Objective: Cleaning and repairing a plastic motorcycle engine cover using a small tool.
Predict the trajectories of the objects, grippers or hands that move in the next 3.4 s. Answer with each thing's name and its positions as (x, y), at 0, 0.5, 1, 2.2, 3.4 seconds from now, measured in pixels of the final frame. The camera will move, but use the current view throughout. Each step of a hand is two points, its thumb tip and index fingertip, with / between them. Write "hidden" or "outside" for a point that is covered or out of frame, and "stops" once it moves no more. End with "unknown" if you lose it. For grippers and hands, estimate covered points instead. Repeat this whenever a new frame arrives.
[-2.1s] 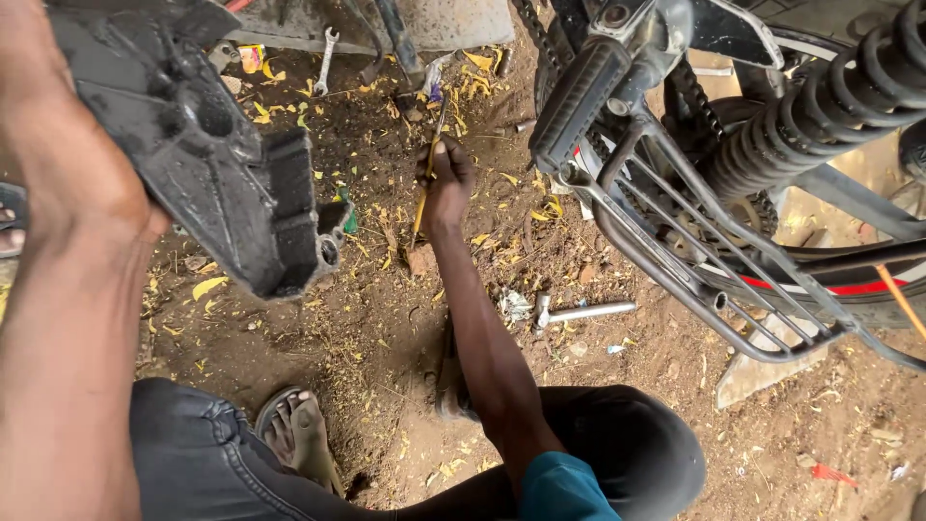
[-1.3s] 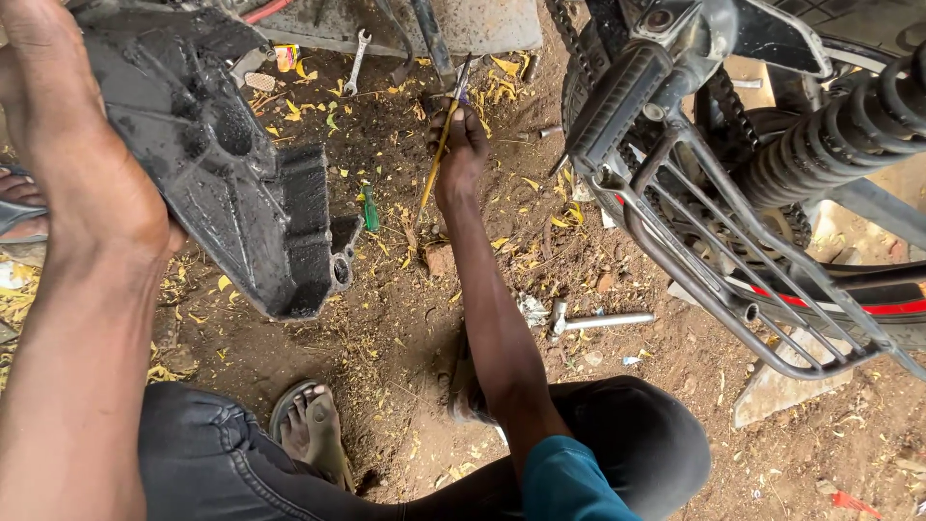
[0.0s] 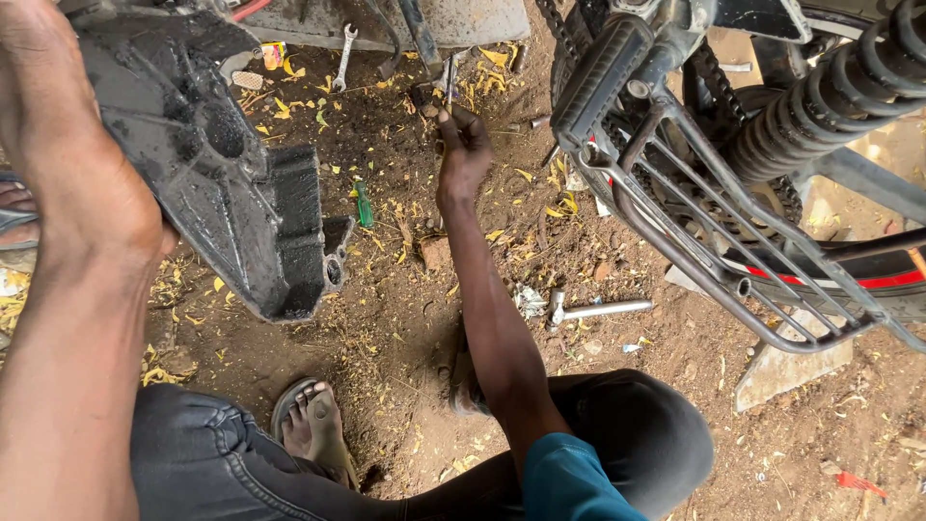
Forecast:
thin yellow-handled brush: (446, 133) (445, 132) (438, 135) (439, 139) (428, 151)
left hand: (20, 74)/outside (29, 62)/outside (20, 58)/outside (28, 77)/outside (26, 53)/(100, 23)
right hand: (444, 116)/(447, 111) (439, 116)/(444, 114) (431, 124)/(436, 127) (447, 109)/(438, 102) (435, 131)/(423, 122)

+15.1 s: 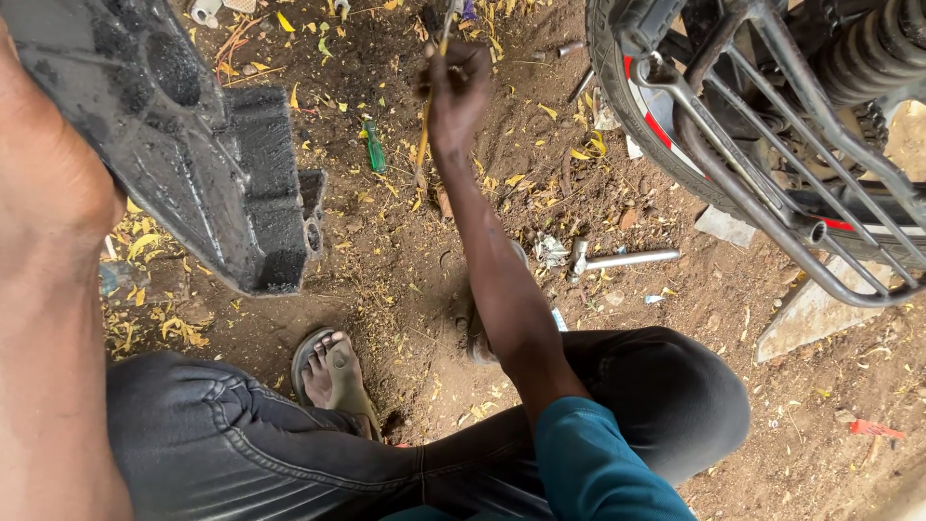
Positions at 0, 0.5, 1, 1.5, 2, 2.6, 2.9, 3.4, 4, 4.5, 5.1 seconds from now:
black plastic engine cover: hidden (198, 99) (178, 139) (119, 106) (61, 174) (104, 159) (55, 151) (84, 153) (80, 152) (78, 145) (75, 146)
thin yellow-handled brush: (431, 101) (394, 97) (349, 16) (303, 39) (335, 91) (288, 97) (251, 99) (264, 132) (303, 126) (340, 111) (358, 132)
right hand: (432, 46)/(440, 50) (389, 77)/(385, 69) (344, 11)/outside outside/(186, 15) (179, 50)/(176, 58) (116, 63)/(106, 76) (83, 82)/(58, 84) (97, 115)/(149, 128) (99, 123)/(155, 132) (93, 98)/(101, 94) (118, 114)/(145, 114)

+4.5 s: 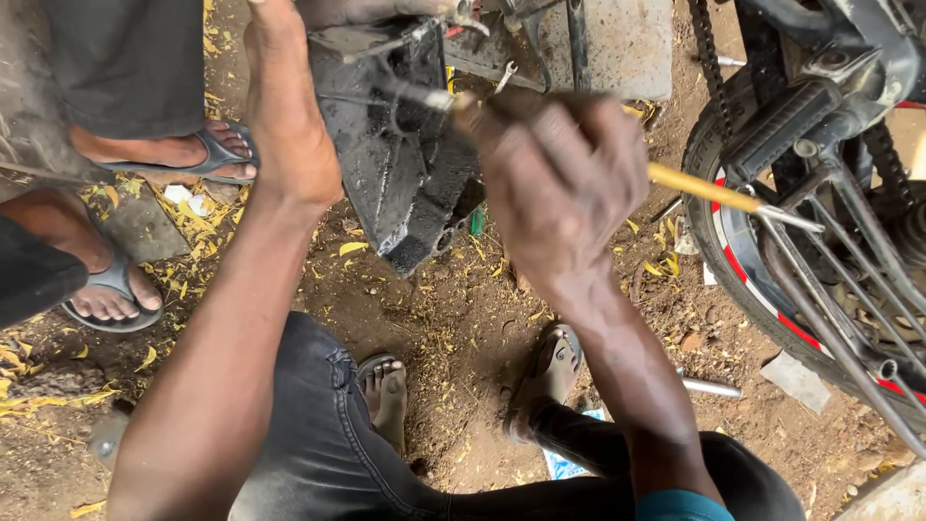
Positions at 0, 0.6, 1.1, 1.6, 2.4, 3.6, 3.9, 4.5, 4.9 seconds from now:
black plastic engine cover: (394, 142) (391, 142) (400, 162) (406, 167) (412, 176) (420, 183) (418, 172) (411, 185) (418, 180)
thin yellow-handled brush: (596, 156) (596, 173) (568, 161) (548, 158) (538, 165) (556, 159) (568, 146) (587, 162) (568, 184)
left hand: (264, 18)/outside (260, 24)/outside (269, 32)/outside (266, 14)/(405, 27) (261, 21)/(397, 14) (284, 7)/(465, 63) (292, 27)/outside (258, 35)/(447, 72) (297, 52)/(392, 34)
right hand: (468, 114)/(473, 113) (470, 126)/(479, 130) (465, 133)/(474, 125) (459, 137)/(465, 129) (441, 141)/(456, 128) (463, 123)/(479, 115) (473, 118)/(485, 110) (475, 126)/(485, 119) (464, 146)/(474, 134)

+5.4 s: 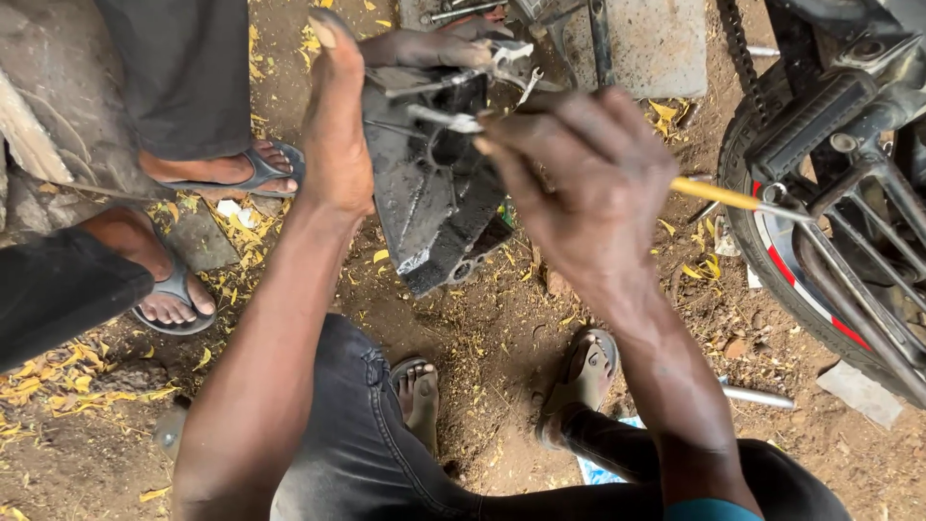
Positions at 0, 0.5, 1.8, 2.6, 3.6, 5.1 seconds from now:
black plastic engine cover: (433, 174) (432, 180) (434, 184) (463, 174) (453, 137) (430, 176)
thin yellow-handled brush: (600, 165) (583, 176) (583, 168) (559, 150) (554, 142) (527, 168)
left hand: (331, 42)/(451, 68) (326, 53)/(411, 43) (288, 33)/(460, 79) (372, 40)/(418, 32) (347, 6)/outside (286, 27)/(448, 56)
right hand: (495, 138)/(502, 128) (473, 149)/(486, 145) (491, 135)/(505, 123) (482, 117)/(479, 108) (468, 114)/(466, 90) (458, 133)/(466, 120)

